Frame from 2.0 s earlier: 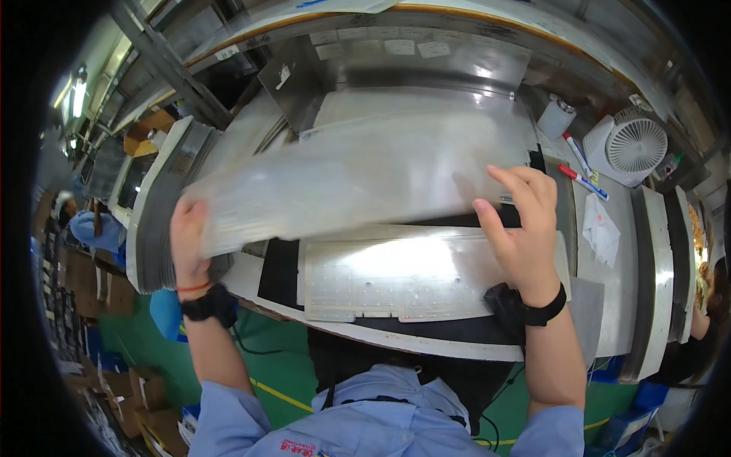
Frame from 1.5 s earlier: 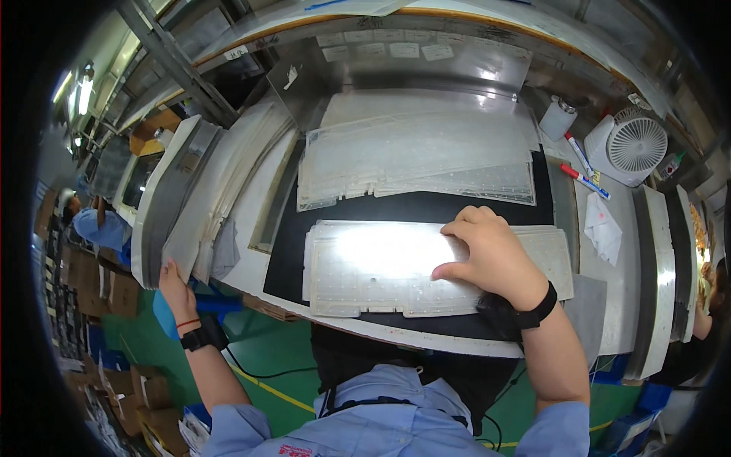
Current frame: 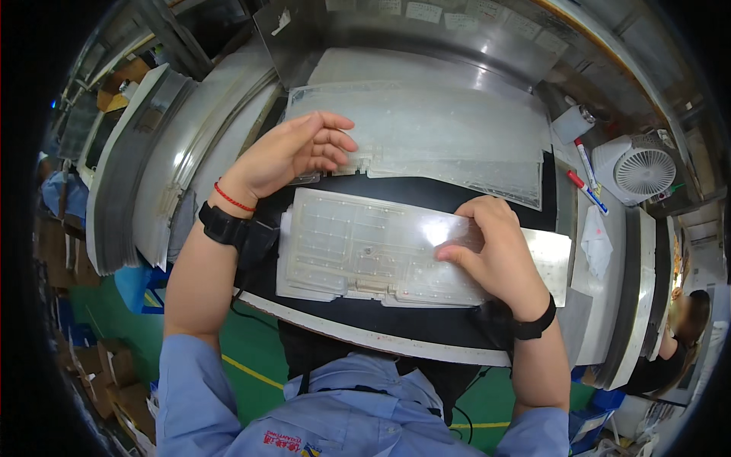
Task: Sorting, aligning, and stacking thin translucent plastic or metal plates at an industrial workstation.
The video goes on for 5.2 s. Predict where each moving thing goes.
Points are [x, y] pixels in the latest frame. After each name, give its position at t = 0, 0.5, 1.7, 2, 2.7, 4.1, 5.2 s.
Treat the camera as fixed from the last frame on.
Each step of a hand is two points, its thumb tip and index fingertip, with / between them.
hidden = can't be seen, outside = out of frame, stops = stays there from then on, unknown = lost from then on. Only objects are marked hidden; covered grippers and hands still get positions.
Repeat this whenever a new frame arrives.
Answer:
bunch of translucent plastic sheets: [417, 248] [425, 230] [438, 221] [441, 219] [440, 222] [436, 216] [433, 211]
left hand: [321, 114]/[351, 126] [344, 173]/[364, 147] [344, 153]/[364, 143] stops
right hand: [443, 255]/[459, 219] [458, 240]/[480, 213] [473, 218]/[489, 198] [467, 225]/[486, 195] [463, 229]/[481, 197] [465, 226]/[485, 200] [468, 224]/[487, 196]

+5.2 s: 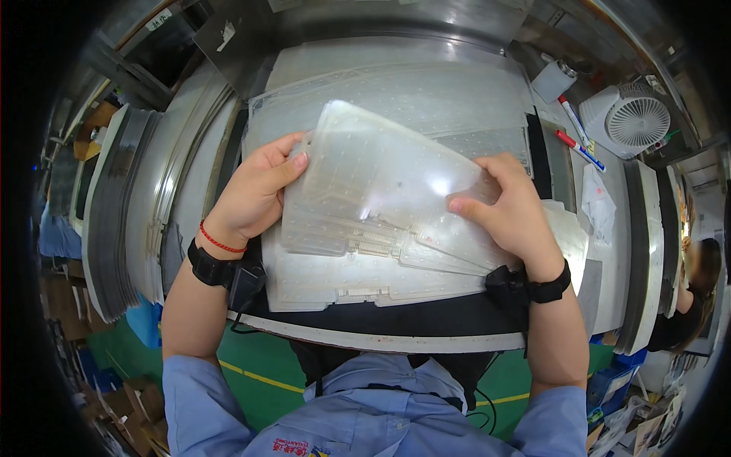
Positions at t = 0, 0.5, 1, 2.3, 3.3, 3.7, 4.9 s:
left hand: [305, 155]/[328, 138] [303, 150]/[329, 138] [301, 151]/[326, 138] [303, 148]/[326, 137] [299, 149]/[320, 134] [298, 150]/[314, 126] [295, 168]/[289, 102]

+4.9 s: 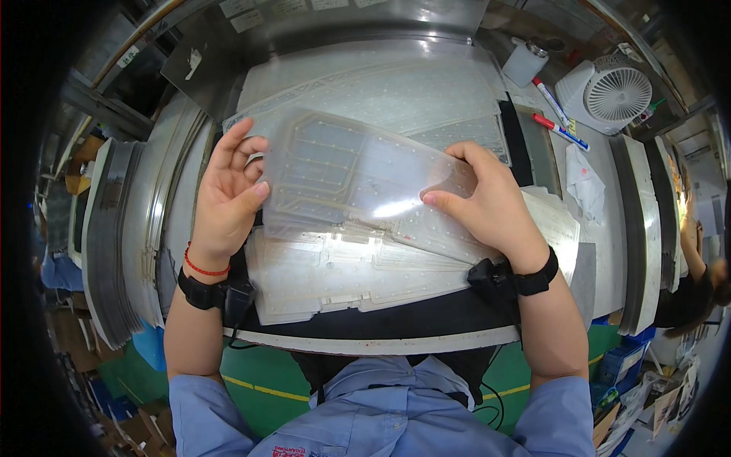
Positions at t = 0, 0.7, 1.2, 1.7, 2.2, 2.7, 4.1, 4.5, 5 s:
bunch of translucent plastic sheets: [388, 192] [381, 196] [376, 196] [373, 198] [270, 146] [152, 195] [156, 187] stops
bunch of translucent plastic sheets: hidden hidden hidden hidden [396, 243] [391, 225] [378, 252] [366, 231] [387, 212]
left hand: [266, 185]/[255, 122] [264, 172]/[281, 161] [251, 178]/[266, 162] [251, 184]/[265, 166] [123, 272]/[128, 260] [126, 295]/[129, 285] [256, 128]/[274, 124] [255, 144]/[302, 152] [281, 167]/[297, 142]
right hand: [430, 198]/[444, 163] [429, 198]/[439, 147] [426, 189]/[441, 164] [427, 191]/[444, 168] [477, 166]/[497, 138] [427, 213]/[437, 177] [412, 248]/[418, 202] [426, 228]/[445, 191] [434, 202]/[447, 175]

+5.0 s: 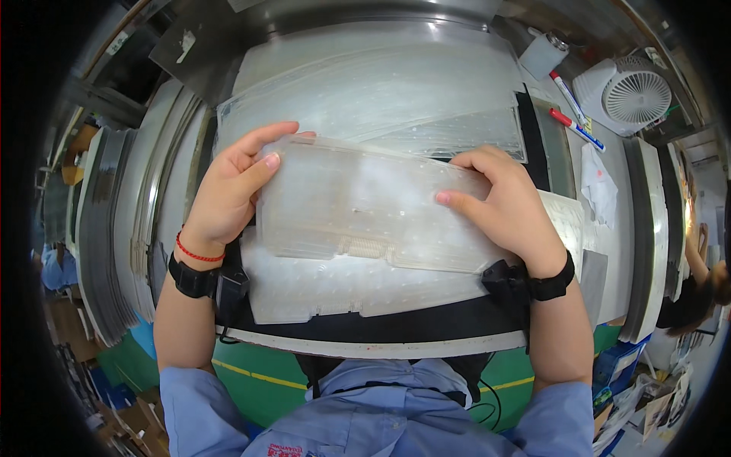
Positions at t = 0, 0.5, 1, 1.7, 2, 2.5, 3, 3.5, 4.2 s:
bunch of translucent plastic sheets: [394, 208] [394, 203] [392, 201] [397, 196] [396, 196] [398, 196] [396, 195] [397, 194] [391, 174]
left hand: [278, 157]/[297, 129] [272, 152]/[286, 129] stops
right hand: [445, 199]/[460, 170] [448, 192]/[460, 169] [444, 191]/[459, 164] [444, 186]/[463, 158] [445, 186]/[463, 156] [447, 183]/[464, 158] [450, 181]/[463, 157] [451, 181]/[466, 156] [454, 176]/[472, 154]

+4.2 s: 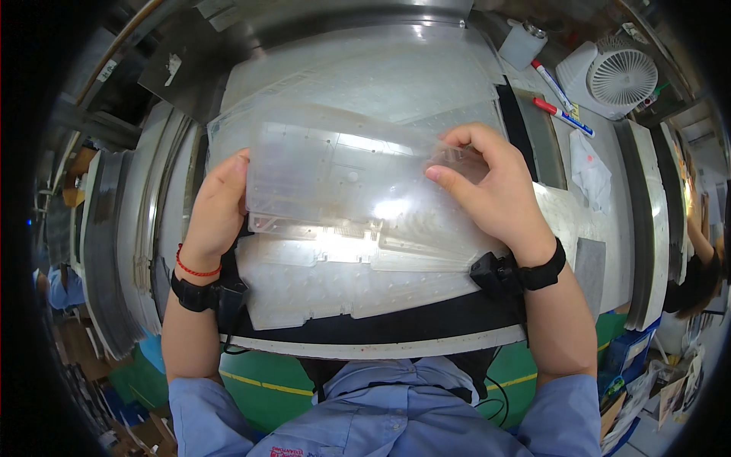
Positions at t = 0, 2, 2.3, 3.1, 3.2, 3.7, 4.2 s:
bunch of translucent plastic sheets: [371, 177] [136, 216] [134, 212] [143, 203] stops
bunch of translucent plastic sheets: hidden [386, 211] [382, 211] [377, 204] [378, 205] [373, 208] [374, 202]
left hand: [246, 163]/[273, 155] [134, 334]/[124, 321] [123, 309]/[112, 301] [263, 178]/[279, 145] [264, 178]/[279, 146] [263, 172]/[273, 155] [262, 174]/[271, 153]
right hand: [433, 173]/[450, 150] [418, 205]/[432, 168] [424, 206]/[438, 169] [423, 199]/[439, 165] [424, 199]/[439, 165] [424, 199]/[439, 163] [426, 190]/[449, 158]

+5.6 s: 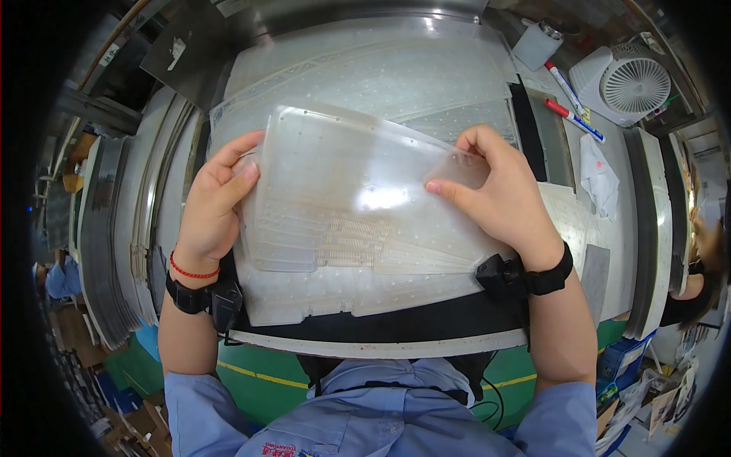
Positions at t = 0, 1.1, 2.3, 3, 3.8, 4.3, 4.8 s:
bunch of translucent plastic sheets: [383, 194] [385, 190] [373, 169] [116, 203] [139, 186] stops
left hand: [255, 165]/[268, 135] [254, 156]/[267, 148] [261, 160]/[268, 146] [121, 315]/[122, 312] [117, 256]/[111, 234] [261, 171]/[279, 143] [263, 171]/[282, 147]
right hand: [436, 186]/[463, 155] [439, 181]/[468, 154] [436, 184]/[467, 152] [431, 200]/[450, 168] [425, 204]/[441, 169] [431, 200]/[449, 167] [431, 197]/[450, 163]

